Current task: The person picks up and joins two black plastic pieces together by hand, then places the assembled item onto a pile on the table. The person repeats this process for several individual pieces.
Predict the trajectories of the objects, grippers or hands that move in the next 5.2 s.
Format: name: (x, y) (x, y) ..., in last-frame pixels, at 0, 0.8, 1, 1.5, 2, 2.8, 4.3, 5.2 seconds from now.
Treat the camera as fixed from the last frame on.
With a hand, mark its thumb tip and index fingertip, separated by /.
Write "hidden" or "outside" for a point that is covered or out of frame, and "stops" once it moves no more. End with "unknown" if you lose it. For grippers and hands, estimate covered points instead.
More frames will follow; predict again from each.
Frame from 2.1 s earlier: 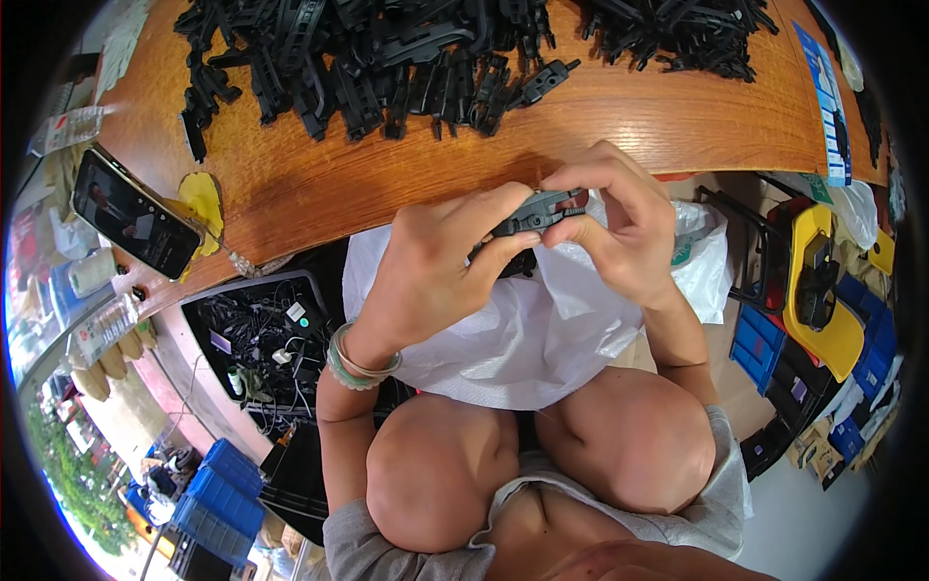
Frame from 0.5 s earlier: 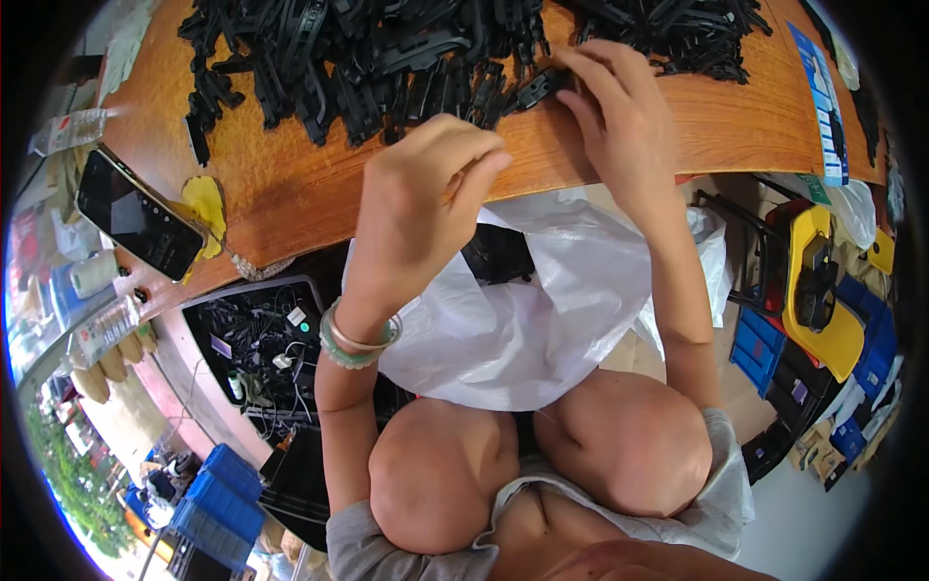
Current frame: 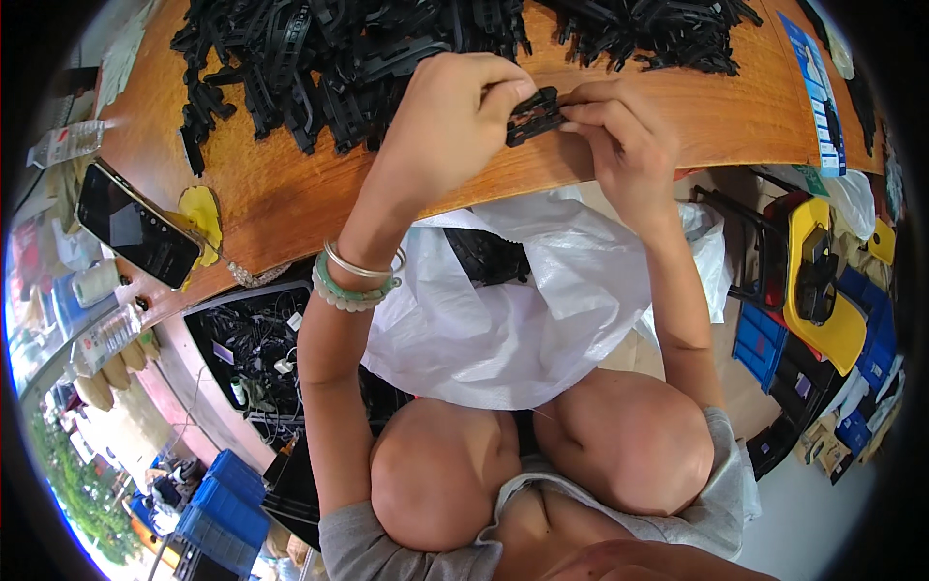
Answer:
black forked plastic clip: (537, 113) (588, 91) (531, 161) (509, 195) (520, 208) (510, 206) hidden hidden
black plastic lever: hidden (341, 5) (487, 95) (499, 172) (503, 188) (496, 193) hidden hidden
black forked plastic clip: hidden (535, 98) (535, 98) (535, 98) (535, 98) (535, 98) (533, 217) (534, 224)
black plastic lever: hidden hidden hidden hidden hidden hidden (489, 164) (516, 214)
left hand: (524, 88)/(521, 79) outside (454, 94)/(467, 86) (500, 203)/(496, 157) (501, 226)/(493, 169) (485, 219)/(481, 180) (467, 167)/(476, 162) (508, 244)/(506, 192)
right hand: (573, 113)/(576, 103) (607, 121)/(609, 110) (575, 157)/(578, 148) (552, 184)/(556, 172) (521, 226)/(515, 148) (518, 209)/(524, 171) (529, 230)/(516, 196) (522, 236)/(528, 186)

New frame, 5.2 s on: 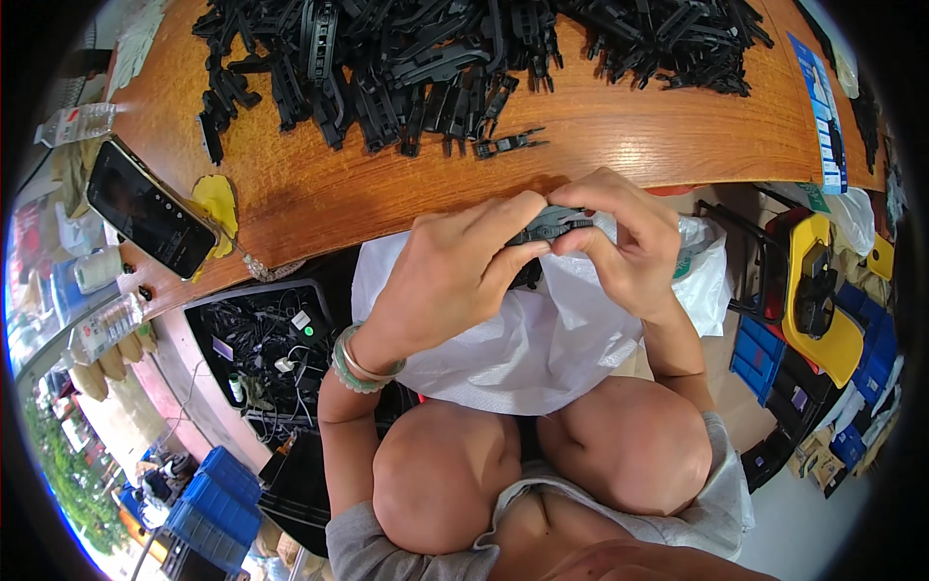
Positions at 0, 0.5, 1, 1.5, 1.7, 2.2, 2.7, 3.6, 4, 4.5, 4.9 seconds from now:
black forked plastic clip: (508, 142) (504, 145) (539, 146) (534, 186) (548, 199) (546, 205) hidden hidden hidden hidden hidden
black plastic lever: hidden hidden (406, 105) (517, 169) (525, 178) (528, 194) hidden hidden hidden hidden hidden
black forked plastic clip: hidden hidden (524, 102) (524, 102) (524, 102) (524, 102) (525, 102) (556, 195) (538, 206) (536, 208) hidden
black plastic lever: (438, 61) (438, 61) (438, 61) (438, 61) (438, 61) (438, 61) (449, 62) (527, 177) (521, 186) (522, 194) hidden
left hand: (533, 248)/(534, 197) (453, 79)/(450, 57) (433, 89)/(416, 81) (532, 201)/(525, 156) (522, 210)/(511, 166) (530, 224)/(525, 179) (431, 65)/(435, 47) (543, 210)/(534, 157) (517, 213)/(516, 161) (526, 224)/(526, 178) (402, 103)/(406, 86)
right hand: (548, 240)/(556, 193) (528, 182)/(525, 159) (568, 155)/(565, 138) (556, 189)/(556, 160) (551, 197)/(559, 149) (547, 209)/(555, 165) (527, 157)/(536, 135) (556, 199)/(560, 175) (543, 200)/(554, 159) (537, 206)/(548, 170) (514, 217)/(507, 189)

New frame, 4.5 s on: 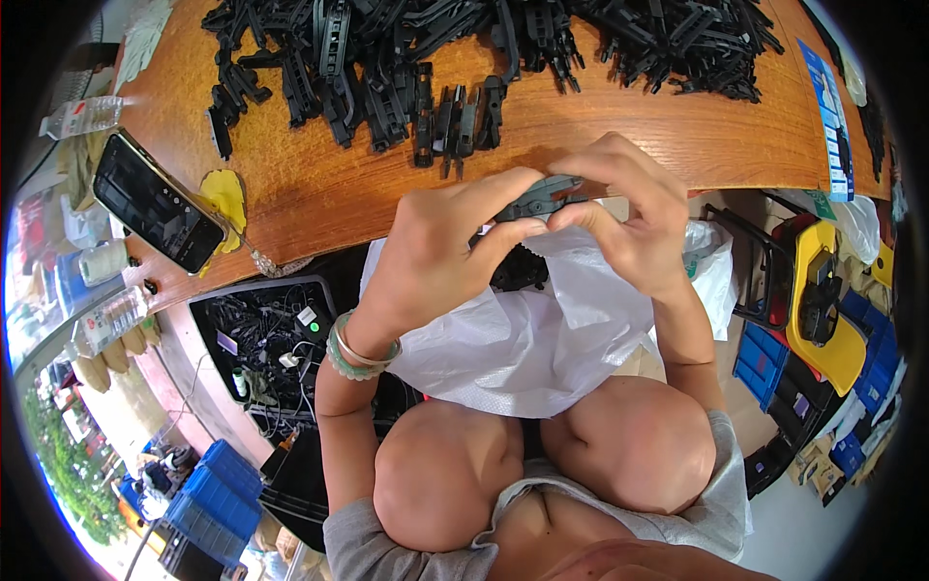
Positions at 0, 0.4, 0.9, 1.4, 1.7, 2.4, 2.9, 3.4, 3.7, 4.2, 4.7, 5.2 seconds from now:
black forked plastic clip: (491, 112) (491, 112) (511, 112) (577, 125) (559, 200) (559, 212) hidden hidden hidden hidden hidden hidden
black plastic lever: hidden hidden (439, 19) (437, 128) (527, 161) (545, 201) (510, 243) hidden hidden hidden hidden hidden
black forked plastic clip: hidden hidden hidden (545, 109) (545, 109) (545, 109) (545, 109) (564, 118) (568, 169) (581, 183) (575, 199) hidden
black plastic lever: hidden hidden hidden (517, 53) (517, 53) (517, 53) (517, 53) (484, 55) (531, 138) (560, 162) (558, 193) hidden
left hand: (537, 225)/(538, 178) (415, 100)/(419, 84) (430, 20)/(423, 19) (428, 122)/(455, 101) (498, 145)/(515, 162) (541, 229)/(539, 179) (503, 180)/(506, 137) (488, 45)/(487, 30) (531, 108)/(521, 130) (558, 202)/(560, 147) (552, 217)/(559, 165) (399, 91)/(363, 88)
right hand: (548, 207)/(560, 171) (524, 218)/(518, 189) (531, 139)/(519, 111) (570, 137)/(581, 106) (566, 205)/(559, 168) (549, 219)/(558, 165) (545, 216)/(545, 181) (565, 133)/(570, 114) (570, 178)/(570, 156) (571, 188)/(582, 158) (568, 197)/(579, 156) (495, 136)/(472, 110)

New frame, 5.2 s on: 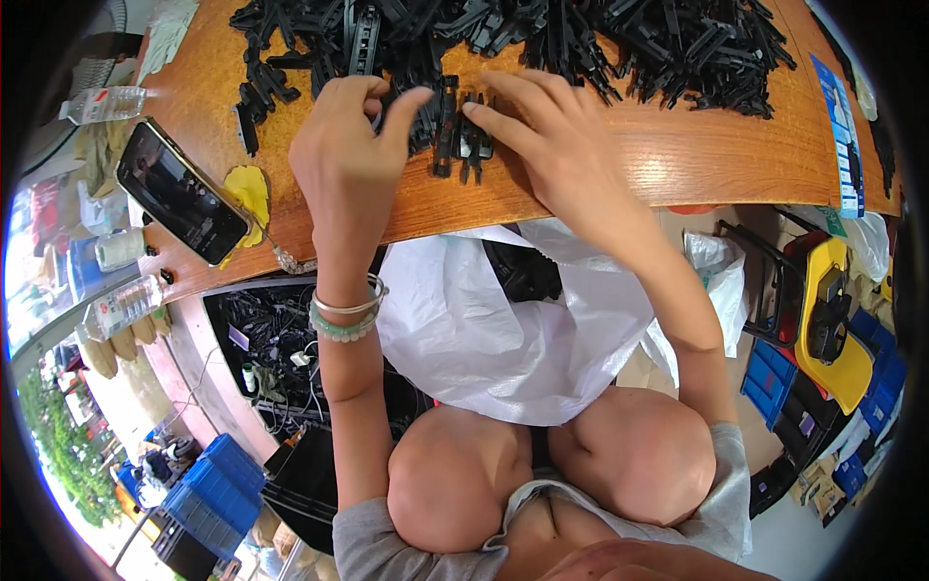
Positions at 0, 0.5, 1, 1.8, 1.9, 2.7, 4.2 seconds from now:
black forked plastic clip: (485, 128) (556, 172) (551, 200) (562, 218) (561, 217) hidden hidden
black plastic lever: (383, 113) (447, 118) (536, 186) (545, 209) (544, 208) hidden hidden
black forked plastic clip: hidden (483, 139) (483, 139) (483, 139) (483, 139) (514, 150) (570, 203)
black plastic lever: hidden hidden hidden hidden hidden (397, 95) (542, 185)
left hand: (427, 99)/(392, 94) (434, 142)/(433, 118) (547, 218)/(538, 177) (550, 233)/(540, 193) (550, 232)/(540, 192) (430, 87)/(405, 85) (542, 212)/(534, 172)
right hand: (518, 146)/(497, 120) (568, 180)/(572, 157) (567, 211)/(567, 180) (562, 218)/(568, 175) (561, 217)/(567, 176) (531, 164)/(535, 150) (571, 195)/(581, 145)

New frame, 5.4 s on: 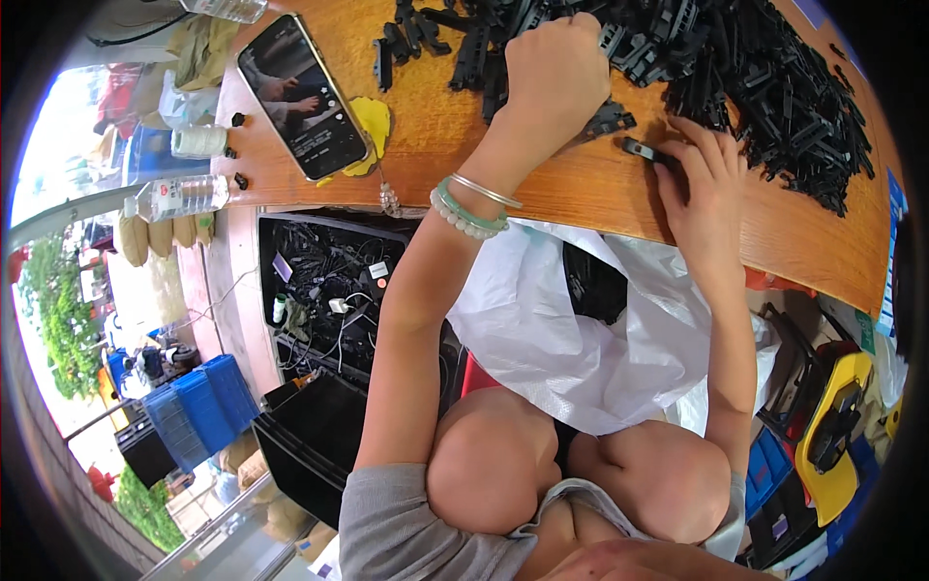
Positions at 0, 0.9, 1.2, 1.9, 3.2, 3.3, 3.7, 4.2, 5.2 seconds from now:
black forked plastic clip: (647, 153) (679, 211) (679, 229) (654, 227) hidden hidden hidden hidden hidden
black plastic lever: hidden (666, 191) (657, 207) (639, 216) hidden hidden hidden hidden hidden
black forked plastic clip: hidden hidden hidden hidden (689, 135) (685, 168) (651, 219) (657, 225) hidden
black plastic lever: (585, 116) (585, 116) (585, 116) (585, 116) (586, 141) (599, 153) (656, 195) (640, 205) hidden
left hand: (594, 49)/(578, 40) (665, 215)/(669, 185) (653, 235)/(656, 192) (632, 240)/(635, 210) (575, 125)/(582, 130) (581, 127)/(599, 132) (641, 194)/(650, 184) (636, 232)/(638, 192) (577, 117)/(580, 108)
right hand: (668, 159)/(669, 135) (688, 214)/(693, 196) (682, 226)/(697, 194) (652, 236)/(660, 206) (687, 155)/(691, 141) (697, 171)/(700, 153) (663, 224)/(675, 204) (663, 227)/(679, 200) (646, 244)/(652, 211)

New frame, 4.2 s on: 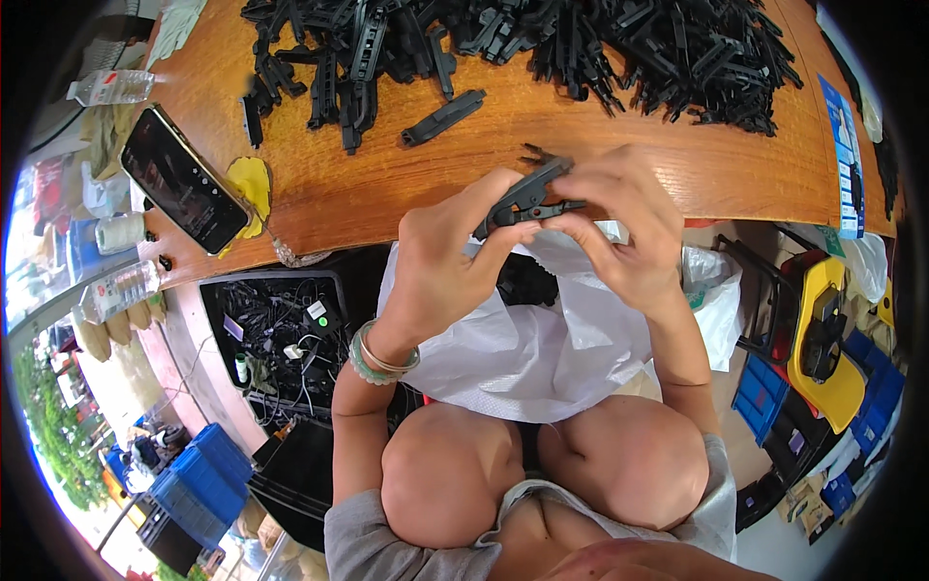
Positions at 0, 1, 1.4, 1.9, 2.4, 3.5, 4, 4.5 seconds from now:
black forked plastic clip: (540, 155) (540, 155) (582, 144) (552, 224) (555, 220) hidden hidden hidden
black plastic lever: (443, 118) (443, 118) (448, 111) (532, 193) (539, 198) hidden hidden hidden
heap of black plastic pieces: (370, 44) (370, 44) (370, 44) (370, 44) (370, 44) (370, 44) (501, 25) (467, 92)
left hand: (526, 223)/(518, 180) (436, 119)/(437, 108) (446, 103)/(420, 99) (518, 172)/(523, 163) (547, 236)/(543, 182) (545, 103)/(554, 44) (570, 9)/outside (499, 104)/(510, 92)
right hand: (552, 211)/(562, 178) (542, 232)/(539, 196) (564, 157)/(569, 129) (575, 227)/(573, 209) (567, 225)/(572, 197) outside outside (622, 37)/outside

